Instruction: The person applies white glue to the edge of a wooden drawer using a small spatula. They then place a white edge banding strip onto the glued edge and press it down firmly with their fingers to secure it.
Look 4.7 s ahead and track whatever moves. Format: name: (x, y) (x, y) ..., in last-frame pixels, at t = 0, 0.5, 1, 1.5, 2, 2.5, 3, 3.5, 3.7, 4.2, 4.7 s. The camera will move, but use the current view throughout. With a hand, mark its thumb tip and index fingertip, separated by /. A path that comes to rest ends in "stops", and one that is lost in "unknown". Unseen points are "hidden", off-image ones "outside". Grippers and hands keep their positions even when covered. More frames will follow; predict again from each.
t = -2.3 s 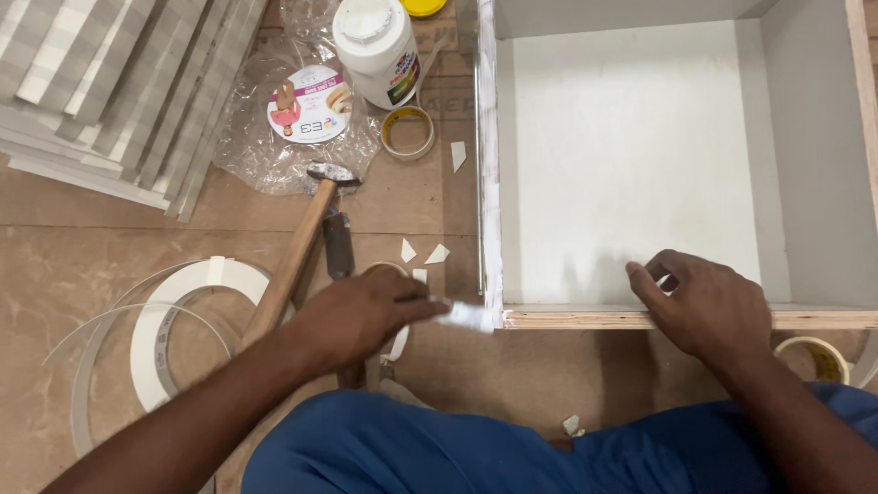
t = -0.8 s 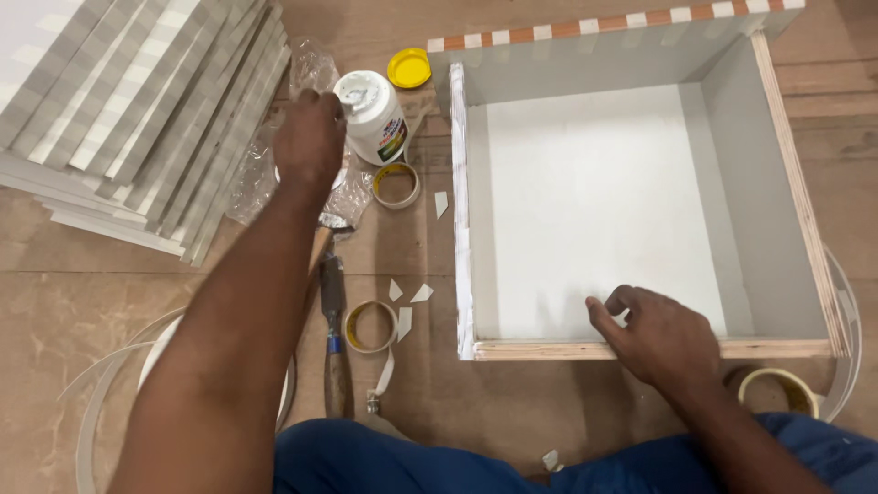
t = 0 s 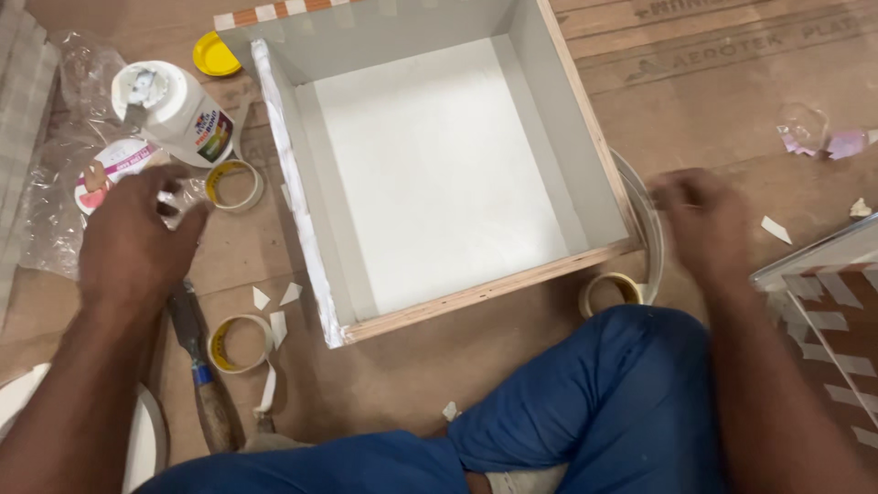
white edge banding strip: (648, 220) (648, 220) (528, 206) (307, 181) (326, 174) (351, 152) (189, 327) (305, 184) (290, 180) (268, 192) (273, 195)
left hand: (208, 205)/(183, 172) (286, 304)/(271, 281) (382, 331)/(388, 291) (321, 343)/(316, 315) (397, 366)/(404, 348) (308, 355)/(290, 346) (216, 346)/(111, 229) (364, 393)/(382, 343) (322, 370)/(326, 334) (292, 315)/(265, 269) (304, 314)/(282, 278)
right hand: (645, 193)/(643, 194) (684, 212)/(693, 214) unknown

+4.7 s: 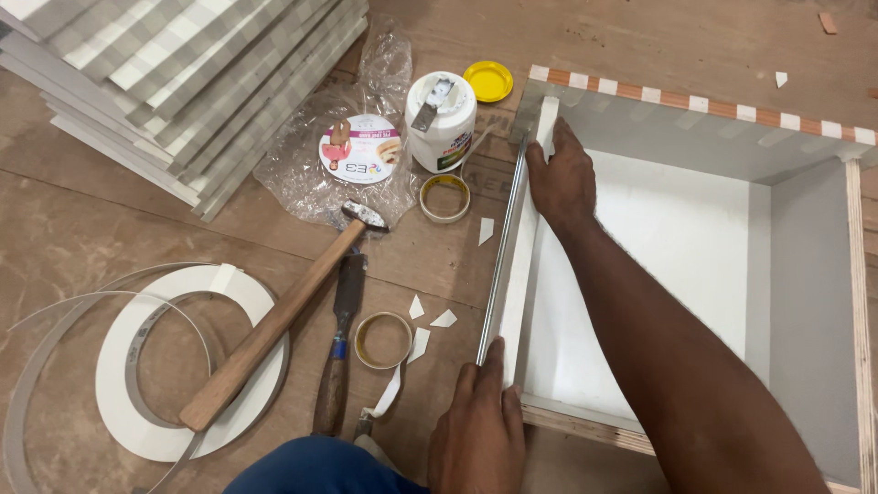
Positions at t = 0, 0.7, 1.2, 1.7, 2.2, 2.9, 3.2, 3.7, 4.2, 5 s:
white edge banding strip: (524, 254) (521, 251) (521, 251) (516, 253) (525, 253) (526, 258) (523, 263) (521, 264) (521, 264) (516, 270)
left hand: (510, 391)/(494, 336) (503, 406)/(487, 347) (495, 399)/(479, 342) (493, 384)/(464, 335) (512, 336)/(459, 299) (543, 177)/(501, 164) (549, 135)/(509, 125) (552, 123)/(513, 112) (551, 124)/(512, 109) (554, 116)/(519, 109)
right hand: (532, 144)/(561, 118) (533, 139)/(563, 116) (533, 139)/(562, 115) (528, 140)/(561, 116) (525, 362)/(520, 350) (499, 391)/(522, 401) (497, 392)/(523, 398) (496, 397)/(527, 387) (493, 395)/(505, 319) (493, 403)/(500, 335)

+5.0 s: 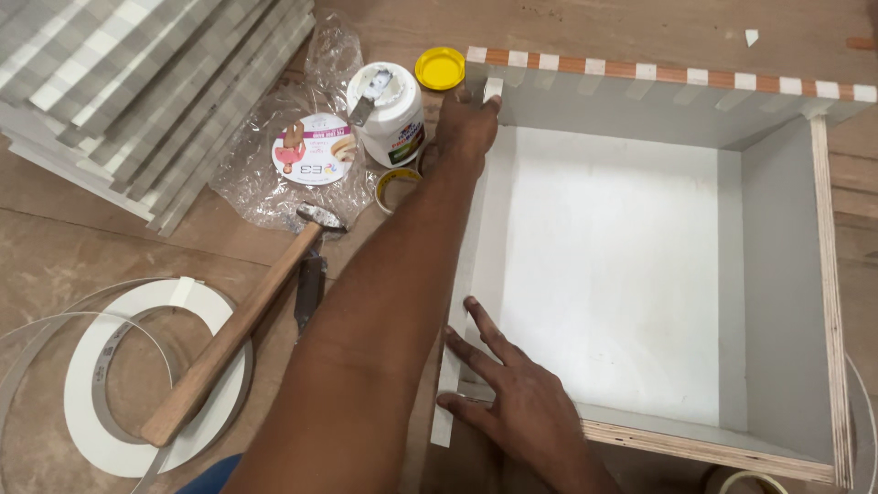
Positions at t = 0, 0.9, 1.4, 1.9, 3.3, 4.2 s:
white edge banding strip: (468, 261) (471, 263) (474, 248) (470, 253) (472, 241) (471, 268)
left hand: (499, 99)/(467, 95) (499, 87)/(490, 96) (493, 159)/(469, 157) (507, 82)/(476, 90) (445, 406)/(415, 359) (493, 131)/(490, 102)
right hand: (441, 399)/(449, 329) (445, 403)/(449, 327) (449, 394)/(456, 319) (443, 388)/(454, 322) (512, 338)/(511, 310) (465, 349)/(497, 327)

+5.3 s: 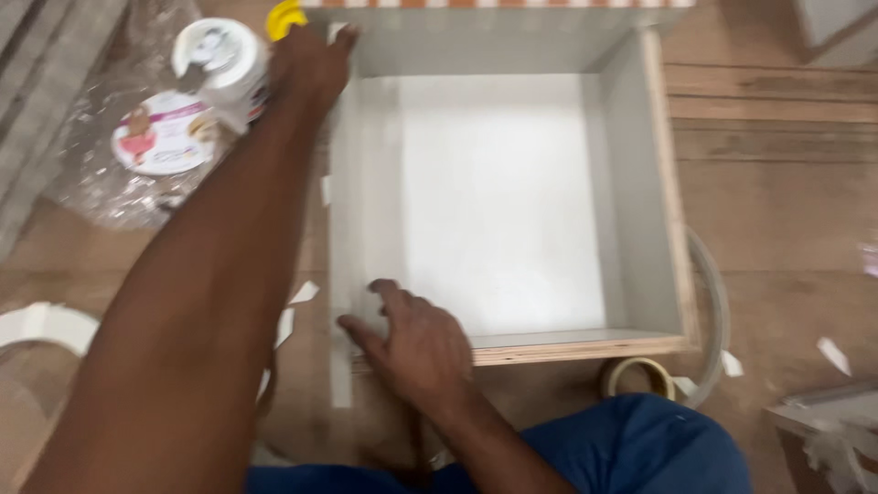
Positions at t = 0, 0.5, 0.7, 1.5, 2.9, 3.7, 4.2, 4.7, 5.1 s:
masking tape roll with yellow core: (638, 380) (638, 380) (638, 380) (787, 375) (278, 75) (281, 82) (301, 103) (325, 119) (326, 123)
left hand: (346, 37)/(306, 42) (493, 315)/(457, 314) (499, 353)/(466, 359) (508, 380)/(528, 311) (290, 34)/(278, 49) (287, 35)/(275, 65) (321, 53)/(294, 72) (345, 71)/(321, 110) (344, 76)/(326, 112)
right hand: (343, 325)/(377, 297) (464, 370)/(493, 368) (730, 367)/(714, 355) (798, 363)/(831, 348) (359, 23)/(360, 37) (352, 27)/(360, 38) (357, 42)/(350, 50) (353, 63)/(347, 69) (316, 45)/(351, 67)

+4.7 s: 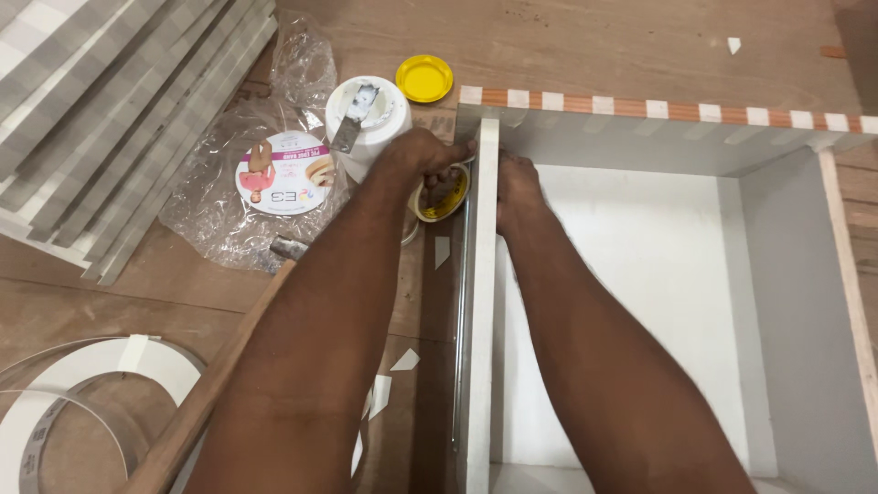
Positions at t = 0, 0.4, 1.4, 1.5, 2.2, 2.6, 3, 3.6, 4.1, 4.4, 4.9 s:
masking tape roll with yellow core: (442, 192) (441, 194) (448, 193) (437, 182) (424, 195) (421, 215) (414, 215) (421, 223) (400, 208) (410, 193) (437, 221)
left hand: (476, 149)/(440, 183) (472, 153)/(443, 183) (446, 190)/(430, 190) (452, 204)/(448, 192) (451, 174)/(430, 188) (469, 187)/(424, 206) (461, 187)/(420, 206) (465, 188)/(423, 215) (445, 178)/(403, 200) (449, 167)/(408, 184) (468, 183)/(441, 212)
right hand: (490, 147)/(480, 150) (469, 140)/(494, 160) (459, 162)/(493, 179) (471, 168)/(481, 174) (522, 172)/(519, 180) (494, 174)/(489, 189) (493, 182)/(480, 190) (491, 194)/(481, 200) (462, 204)/(486, 174) (467, 200)/(494, 169) (467, 174)/(497, 183)

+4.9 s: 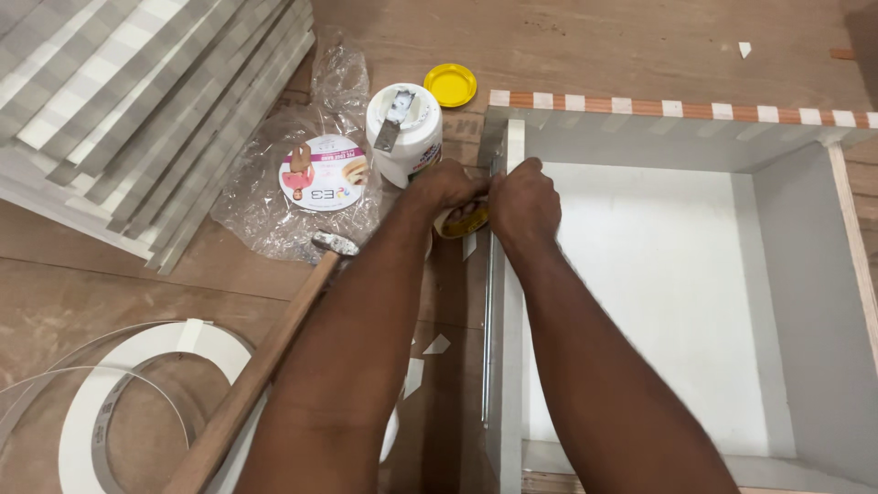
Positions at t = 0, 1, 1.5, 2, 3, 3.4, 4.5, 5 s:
masking tape roll with yellow core: (464, 218) (486, 228) (453, 217) (446, 251) (451, 257) (452, 250) (448, 270) (445, 292)
left hand: (494, 183)/(468, 210) (501, 241)/(484, 247) (465, 208)/(450, 220) (490, 228)/(447, 241) (485, 226)/(458, 248) (475, 219)/(460, 231) (463, 262)/(451, 273) (490, 268)/(453, 289)
right hand: (497, 173)/(523, 182) (518, 212)/(514, 217) (542, 205)/(540, 213) (517, 209)/(506, 221) (491, 214)/(511, 226) (492, 216)/(515, 206) (539, 252)/(540, 270) (509, 255)/(508, 263)

